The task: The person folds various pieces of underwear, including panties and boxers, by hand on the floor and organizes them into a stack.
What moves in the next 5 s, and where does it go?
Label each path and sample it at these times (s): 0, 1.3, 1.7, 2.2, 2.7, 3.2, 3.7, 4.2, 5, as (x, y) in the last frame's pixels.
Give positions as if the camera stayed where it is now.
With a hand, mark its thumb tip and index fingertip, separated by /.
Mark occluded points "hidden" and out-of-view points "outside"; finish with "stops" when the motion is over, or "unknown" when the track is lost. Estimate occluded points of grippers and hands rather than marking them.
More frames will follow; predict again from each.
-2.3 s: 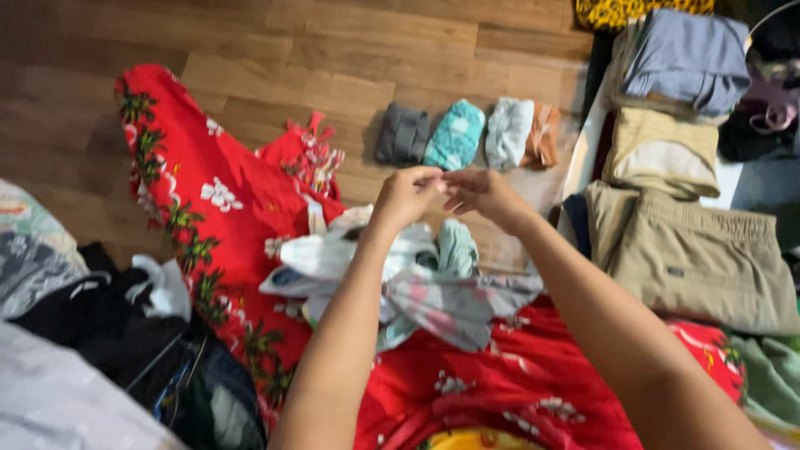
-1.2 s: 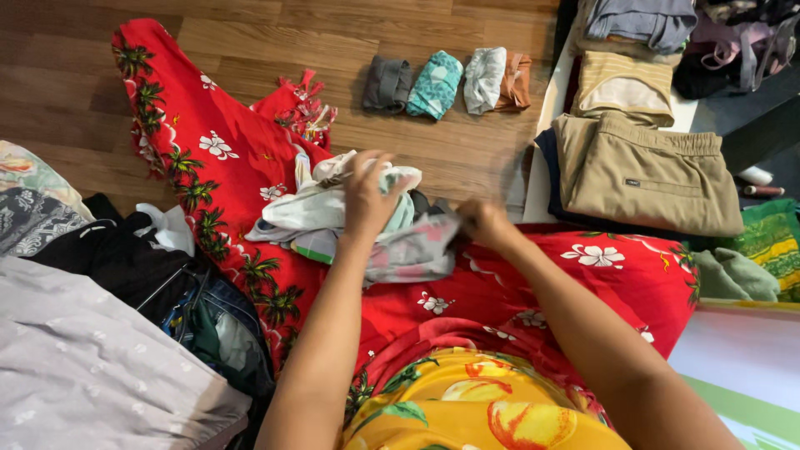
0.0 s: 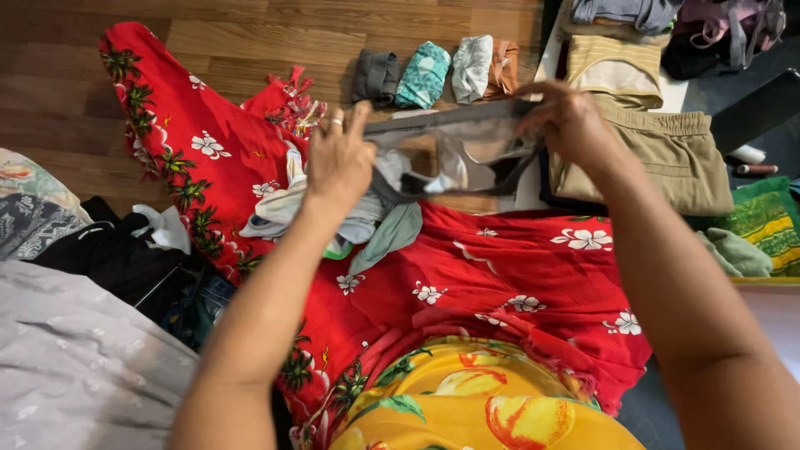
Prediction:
grey and pink briefs with dark waistband: (450, 150) (433, 134) (426, 126) (423, 147) (382, 208) (376, 217) stops
left hand: (365, 151)/(364, 146) (312, 192)/(305, 173) (301, 147)/(296, 123) (251, 157)/(234, 99) (316, 190)/(309, 164) (375, 264)/(357, 258) (302, 193)/(286, 171) (298, 202)/(272, 191) (285, 203)/(281, 191)
right hand: (549, 116)/(523, 117) (576, 112)/(571, 101) (576, 85)/(587, 74) (585, 100)/(608, 97) (442, 186)/(444, 187) (413, 263)/(414, 261) (435, 181)/(444, 168) (475, 173)/(476, 173) (470, 174)/(460, 176)

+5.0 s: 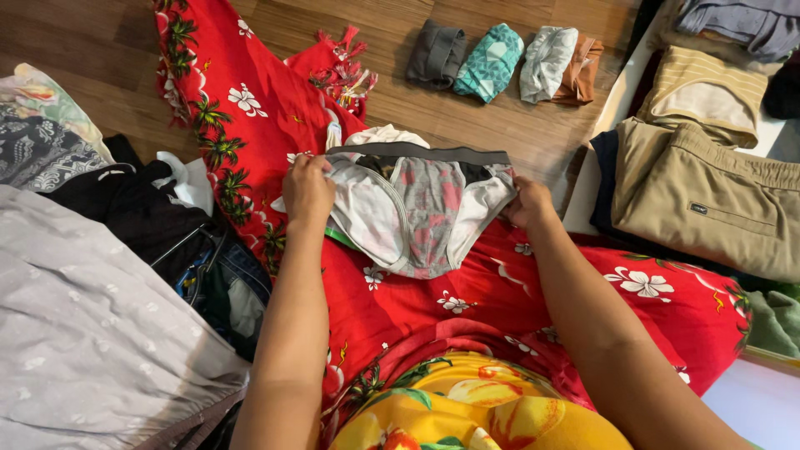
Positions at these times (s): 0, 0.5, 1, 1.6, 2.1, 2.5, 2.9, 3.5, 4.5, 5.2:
grey and pink briefs with dark waistband: (419, 206) (416, 207) (418, 196) (444, 211) (441, 213) (440, 213) (443, 214) (427, 216) (441, 159) (421, 205)
left hand: (328, 178)/(326, 165) (309, 150)/(304, 172) (341, 152)/(335, 145) (429, 170)/(421, 163) (440, 180)/(445, 170) (441, 187)/(448, 170) (444, 190)/(451, 171) (407, 158)/(394, 148) (453, 152)/(424, 121) (383, 167)/(375, 164)
right hand: (516, 175)/(505, 175) (507, 169)/(503, 174) (381, 235)/(372, 193) (454, 214)/(445, 204) (497, 167)/(495, 176) (523, 169)/(522, 178) (497, 162)/(504, 169) (427, 174)/(429, 163) (462, 199)/(462, 186) (465, 249)/(469, 234)

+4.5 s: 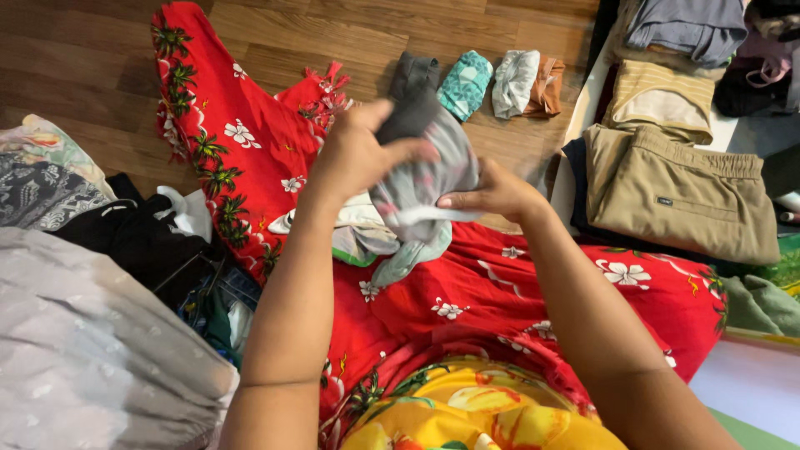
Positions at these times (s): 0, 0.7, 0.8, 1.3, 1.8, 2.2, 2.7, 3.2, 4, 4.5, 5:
grey and pink briefs with dark waistband: (422, 162) (409, 211) (409, 209) (414, 205) (424, 209) (434, 214) (434, 217) (426, 211) (428, 198) (408, 201) (424, 192)
left hand: (431, 154)/(403, 127) (370, 177)/(363, 176) (367, 175)/(359, 175) (377, 172)/(367, 168) (411, 220)/(414, 188) (430, 212)/(413, 191) (419, 205)/(406, 201) (408, 198)/(410, 198) (408, 205)/(413, 197) (404, 199)/(409, 180) (415, 214)/(417, 177)
right hand: (446, 200)/(445, 188) (454, 251)/(457, 237) (468, 250)/(474, 243) (386, 246)/(382, 198) (422, 230)/(420, 213) (453, 209)/(454, 202) (454, 214)/(450, 207) (442, 256)/(440, 223) (453, 204)/(450, 197) (419, 210)/(418, 195) (428, 196)/(436, 178)

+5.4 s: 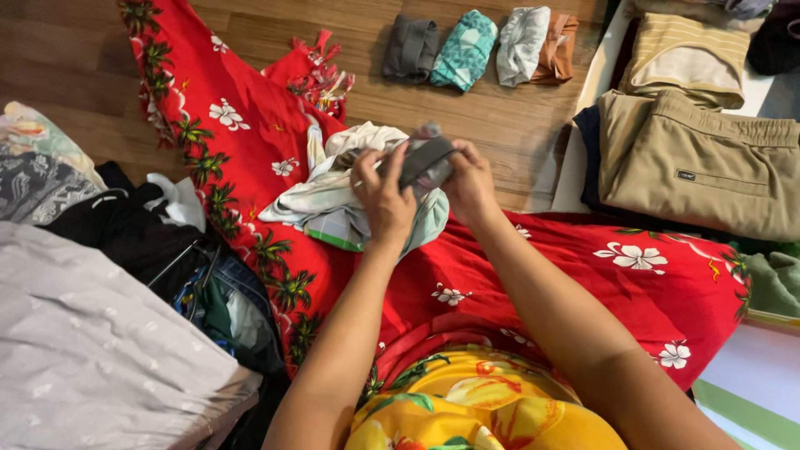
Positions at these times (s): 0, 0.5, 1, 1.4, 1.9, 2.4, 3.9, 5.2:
grey and pink briefs with dark waistband: (425, 160) (474, 117) (451, 40) (456, 59) stops
mint green panties: (425, 215) (425, 215) (425, 215) (420, 208) (442, 206) (501, 195) (528, 172) (505, 186)
left hand: (409, 188)/(400, 143) (448, 150)/(461, 115) (445, 100)/(455, 63) (417, 169)/(407, 147) (467, 159)/(468, 148) (453, 211)/(440, 186) (363, 124)/(386, 105) (494, 150)/(487, 150)
right hand: (450, 152)/(449, 141) (486, 132)/(500, 117) (467, 157)/(473, 127) (434, 193)/(440, 188) (482, 138)/(466, 130) (592, 107)/(610, 136) (616, 170)/(561, 173) (514, 131)/(509, 125)

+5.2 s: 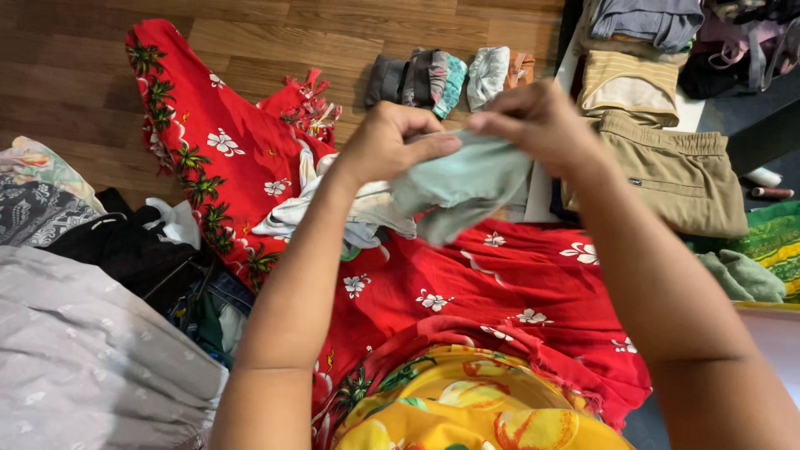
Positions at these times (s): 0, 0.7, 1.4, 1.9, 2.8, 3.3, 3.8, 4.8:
mint green panties: (462, 177) (458, 148) (459, 121) (454, 130) (452, 151) (449, 151) (452, 154) (453, 168)
left hand: (453, 147)/(448, 148) (355, 152)/(362, 148) (355, 131)/(345, 114) (347, 123)/(342, 87) (442, 198)/(443, 194) (452, 213)/(440, 205) (446, 214)/(437, 208) (386, 132)/(362, 146)
right hand: (471, 130)/(468, 126) (541, 135)/(571, 128) (605, 118)/(614, 107) (597, 106)/(602, 97) (477, 204)/(471, 198) (468, 218)/(479, 212) (473, 221)/(479, 214) (506, 135)/(520, 120)

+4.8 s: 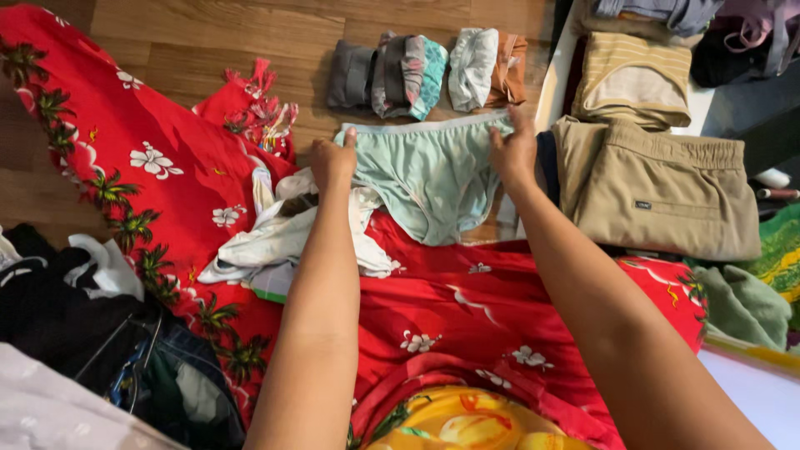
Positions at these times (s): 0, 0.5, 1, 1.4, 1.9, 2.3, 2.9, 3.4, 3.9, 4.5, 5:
mint green panties: (431, 169) (428, 159) (476, 143) (441, 184) (449, 190) (434, 194) (441, 195) (419, 167) (429, 181) (461, 175) (464, 178)
left hand: (354, 129)/(326, 142) (348, 109)/(347, 120) (296, 124)/(310, 115) (364, 139)/(355, 133) (450, 157)/(437, 145) (416, 144)/(406, 147) (431, 179)/(416, 127) (405, 120)/(385, 107) (406, 148)/(401, 134) (439, 162)/(448, 139) (442, 162)/(451, 140)
right hand: (490, 132)/(506, 113) (490, 116)/(498, 116) (625, 87)/(635, 77) (514, 122)/(522, 126) (483, 130)/(479, 131) (454, 154)/(446, 135) (446, 164)/(447, 154) (453, 199)/(456, 193) (432, 202)/(435, 156) (423, 225)/(430, 180) (440, 212)/(439, 181)

